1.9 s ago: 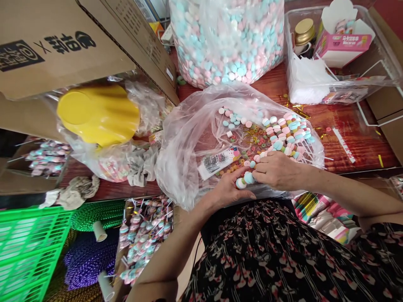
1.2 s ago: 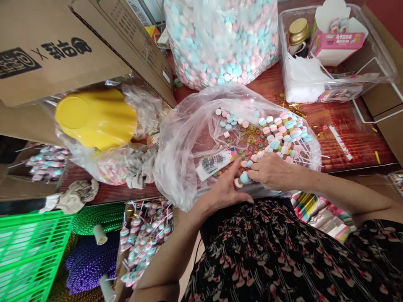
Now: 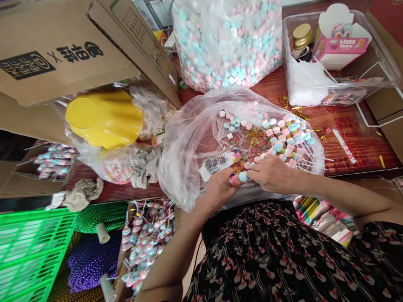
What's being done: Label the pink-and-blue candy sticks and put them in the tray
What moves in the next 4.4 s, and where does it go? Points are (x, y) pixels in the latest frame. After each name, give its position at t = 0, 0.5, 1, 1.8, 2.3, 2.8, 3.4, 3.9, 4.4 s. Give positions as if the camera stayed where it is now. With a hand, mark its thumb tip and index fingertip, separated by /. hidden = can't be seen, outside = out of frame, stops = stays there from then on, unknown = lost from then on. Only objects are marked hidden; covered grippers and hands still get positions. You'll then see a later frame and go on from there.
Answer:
pink-and-blue candy stick: (241, 178) (242, 179) (243, 178) (239, 187) (238, 184) (240, 183) (239, 183) (238, 186) (234, 178)
clear printed candy wrapper: (233, 180) (237, 186) (238, 183) (236, 191) (235, 187) (237, 187) (237, 187) (238, 187) (234, 178)
left hand: (242, 182)/(235, 181) (252, 200)/(239, 191) (251, 192)/(246, 185) (246, 214)/(245, 201) (253, 201)/(245, 191) (249, 198)/(245, 187) (252, 198)/(250, 184) (255, 197)/(251, 190) (239, 180)/(242, 172)
right hand: (254, 175)/(254, 177) (251, 173)/(254, 173) (254, 175)/(254, 175) (245, 178)/(251, 181) (245, 177)/(250, 180) (249, 176)/(253, 180) (246, 179)/(250, 181) (240, 185)/(243, 185) (243, 163)/(245, 166)

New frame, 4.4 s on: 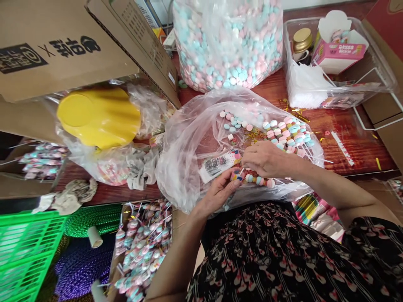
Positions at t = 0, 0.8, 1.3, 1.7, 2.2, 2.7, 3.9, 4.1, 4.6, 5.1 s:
pink-and-blue candy stick: (236, 180) (227, 190) (229, 183) (234, 189) (217, 205) (220, 192) (223, 184) (221, 185) (223, 190) (225, 180)
clear printed candy wrapper: (236, 180) (227, 190) (229, 183) (234, 189) (217, 205) (220, 192) (223, 184) (221, 185) (223, 190) (225, 180)
left hand: (241, 182)/(244, 173) (222, 169)/(224, 164) (222, 175)/(229, 172) unknown
right hand: (245, 164)/(247, 168) (228, 173)/(228, 177) (226, 171)/(221, 174) (222, 170)/(222, 175) (231, 184)/(221, 185) (231, 179)/(230, 179) (257, 142)/(255, 145) (253, 137)/(252, 141) (250, 140)/(250, 141) (256, 132)/(253, 135)

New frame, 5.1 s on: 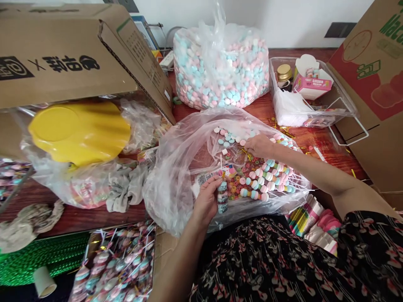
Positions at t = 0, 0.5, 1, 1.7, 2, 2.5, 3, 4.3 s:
pink-and-blue candy stick: (222, 195) (230, 190) (222, 195) (223, 198) (224, 203) (218, 229) (228, 224) (216, 210)
clear printed candy wrapper: (222, 195) (230, 190) (222, 195) (223, 198) (224, 203) (218, 229) (228, 224) (216, 210)
gold twist tie: (246, 153) (240, 170) (234, 175) (220, 182) (226, 183) (238, 210) hidden (200, 191)
left hand: (224, 180)/(224, 180) (237, 175)/(236, 173) (228, 182)/(227, 178) (224, 183)/(225, 184) (229, 186)/(230, 189) (242, 222)/(242, 223) (238, 230)/(234, 226) (211, 213)/(212, 199)
right hand: (250, 147)/(248, 150) (242, 176)/(243, 169) (242, 177)/(236, 179) (229, 184)/(226, 177) (232, 191)/(235, 191) (247, 219)/(246, 220) (243, 224)/(243, 221) (204, 196)/(208, 199)

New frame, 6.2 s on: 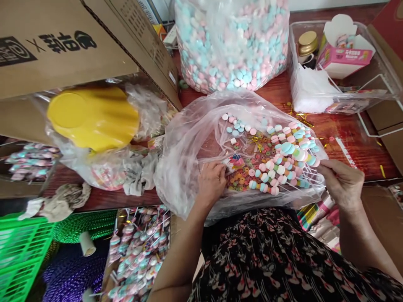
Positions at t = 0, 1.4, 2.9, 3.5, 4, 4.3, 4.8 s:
pink-and-blue candy stick: (298, 154) (243, 163) (255, 185) (256, 186) (258, 188) (256, 191) (249, 188)
clear printed candy wrapper: (225, 165) (217, 169) (254, 203) (252, 200) (255, 196) (251, 197) (246, 199)
left hand: (225, 168)/(227, 168) (221, 172)/(225, 171) (264, 213)/(252, 201) (266, 209)/(259, 191) (262, 200)/(255, 189) (265, 203)/(259, 184) (250, 208)/(247, 198)
right hand: (316, 169)/(315, 164) (271, 162)/(262, 163) (275, 177)/(274, 179) (274, 181)/(274, 181) (278, 184)/(277, 187) (275, 186)/(273, 188) (275, 176)/(272, 179)

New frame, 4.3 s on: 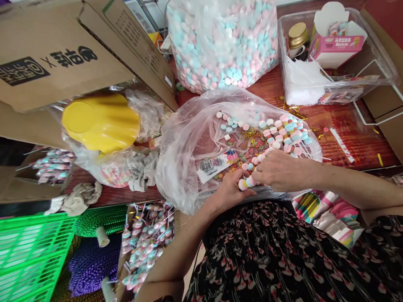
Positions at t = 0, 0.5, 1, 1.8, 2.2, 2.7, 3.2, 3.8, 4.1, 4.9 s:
pink-and-blue candy stick: (247, 183) (241, 180) (243, 181) (241, 186) (240, 179) (245, 186) (242, 184) (242, 179) (243, 187) (237, 186)
left hand: (256, 194)/(251, 176) (242, 199)/(240, 190) (248, 188)/(239, 186) (250, 196)/(243, 191) (246, 189)/(239, 182) (250, 205)/(243, 196) (256, 209)/(246, 200) (242, 188)/(237, 182) (254, 197)/(245, 192) (247, 195)/(247, 175)
right hand: (263, 177)/(262, 179) (263, 167)/(261, 171) (260, 175)/(263, 177) (254, 187)/(255, 185) (254, 175)/(257, 176) (257, 177)/(261, 181) (249, 174)/(256, 176) (255, 171)/(257, 173) (254, 182)/(255, 184) (244, 183)/(245, 185)

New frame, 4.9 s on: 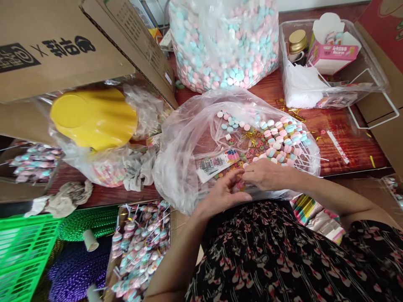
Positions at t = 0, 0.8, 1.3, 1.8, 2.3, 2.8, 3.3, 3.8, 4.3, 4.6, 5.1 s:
pink-and-blue candy stick: (239, 185) (226, 179) (234, 190) (230, 192) (225, 204) (228, 194) (219, 176) (224, 172) (231, 153) (230, 154) (224, 162)
clear printed candy wrapper: (239, 185) (226, 179) (234, 190) (230, 192) (225, 204) (228, 194) (219, 176) (224, 172) (231, 153) (230, 154) (224, 162)
right hand: (246, 182)/(247, 184) (228, 172)/(229, 174) (230, 171)/(225, 174) (234, 162)/(229, 158) (238, 186)/(240, 188) (239, 183)/(245, 184) (245, 148)/(244, 148) (249, 145)/(245, 147) (247, 142)/(244, 143) (250, 136)/(245, 138) (243, 136)/(242, 138)

